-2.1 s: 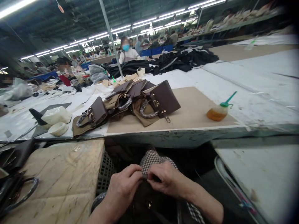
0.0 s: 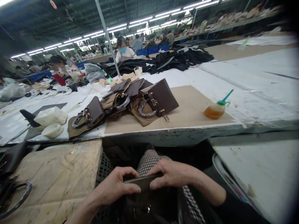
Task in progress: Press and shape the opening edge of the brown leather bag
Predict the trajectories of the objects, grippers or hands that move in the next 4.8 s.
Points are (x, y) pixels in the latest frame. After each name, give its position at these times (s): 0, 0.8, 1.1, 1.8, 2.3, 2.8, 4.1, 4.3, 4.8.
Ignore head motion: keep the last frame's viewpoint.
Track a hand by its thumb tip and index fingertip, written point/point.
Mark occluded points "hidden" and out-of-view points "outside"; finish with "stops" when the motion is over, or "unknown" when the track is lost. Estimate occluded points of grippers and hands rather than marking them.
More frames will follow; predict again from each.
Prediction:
brown leather and olive handbag: (150, 202) (146, 200) (148, 203) (156, 208) (159, 198) (173, 204) (173, 208) (169, 212) (176, 220)
left hand: (140, 191)/(141, 183) (127, 182)/(130, 185) (129, 180)/(130, 189) (133, 187)/(132, 196) (135, 180)/(133, 162) (147, 189)/(148, 192) (170, 186)/(163, 192) (167, 187)/(157, 189) (166, 182)/(157, 190)
right hand: (154, 189)/(146, 185) (141, 178)/(146, 185) (143, 181)/(146, 189) (160, 177)/(160, 182) (177, 175)/(167, 160) (199, 178)/(185, 176) (173, 185)/(166, 186) (170, 185)/(166, 189) (203, 222)/(176, 182)

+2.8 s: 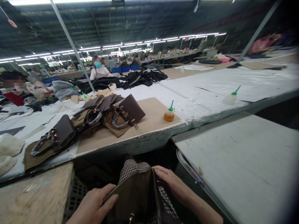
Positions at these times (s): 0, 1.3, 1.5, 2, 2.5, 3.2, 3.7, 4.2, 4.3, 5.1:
brown leather and olive handbag: (138, 199) (136, 202) (134, 207) (139, 212) (142, 221) outside outside (82, 223) (91, 211) (128, 214)
left hand: (116, 194)/(118, 198) (135, 184)/(130, 192) (133, 185)/(124, 190) (133, 182)/(126, 192) (136, 190)/(134, 195) (105, 194)/(108, 195) unknown
right hand: (155, 169)/(148, 171) (137, 182)/(133, 186) (136, 184)/(133, 189) (155, 202)/(140, 178) (167, 209)/(165, 218) (159, 170)/(150, 165) (119, 220)/outside (107, 219)/(102, 197) (113, 196)/(108, 188) (137, 195)/(134, 196)

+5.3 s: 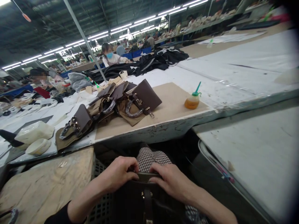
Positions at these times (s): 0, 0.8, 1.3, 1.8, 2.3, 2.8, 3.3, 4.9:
brown leather and olive handbag: (147, 199) (138, 206) (137, 206) (139, 205) (138, 203) (138, 207) (139, 206) (142, 204)
left hand: (136, 176)/(137, 175) (130, 185)/(135, 187) (130, 184)/(134, 187) (130, 185)/(134, 186) (130, 184)/(133, 185) (130, 186)/(133, 187) (130, 187)/(133, 187) unknown
right hand: (153, 179)/(151, 177) (145, 179)/(140, 180) (144, 180)/(141, 184) (145, 180)/(143, 182) (142, 181)/(138, 180) (141, 180)/(141, 182) (142, 181)/(142, 183) (144, 180)/(142, 181)

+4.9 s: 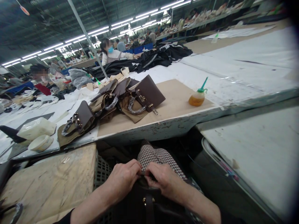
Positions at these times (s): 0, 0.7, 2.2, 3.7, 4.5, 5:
brown leather and olive handbag: (147, 201) (147, 198) (148, 202) (149, 197) (145, 204) (136, 218)
right hand: (149, 177)/(147, 178) (151, 176)/(149, 177) (151, 175)/(150, 177) (155, 178)/(149, 181) (152, 184)/(155, 194) (155, 199)/(150, 203)

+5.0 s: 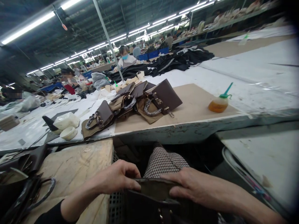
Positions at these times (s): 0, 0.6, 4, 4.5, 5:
brown leather and olive handbag: (156, 203) (165, 194) outside stops
brown leather and olive handbag: (98, 119) (98, 119) (141, 171) (180, 195) (175, 183)
left hand: (140, 189)/(140, 184) (152, 174)/(156, 175) (121, 151)/(119, 171) (148, 202)/(141, 208) (149, 214)/(144, 213)
right hand: (175, 191)/(169, 194) (168, 181)/(164, 184) unknown

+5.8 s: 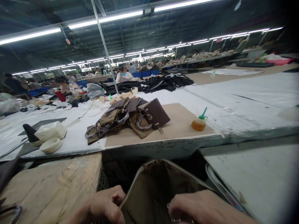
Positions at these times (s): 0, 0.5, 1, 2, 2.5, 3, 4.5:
brown leather and olive handbag: (156, 193) (153, 194) (146, 192) (164, 201) (151, 204) (138, 208) (158, 209)
left hand: outside/(118, 218) (123, 218)/(119, 214) (125, 190)/(130, 183) (143, 202)/(141, 204) unknown

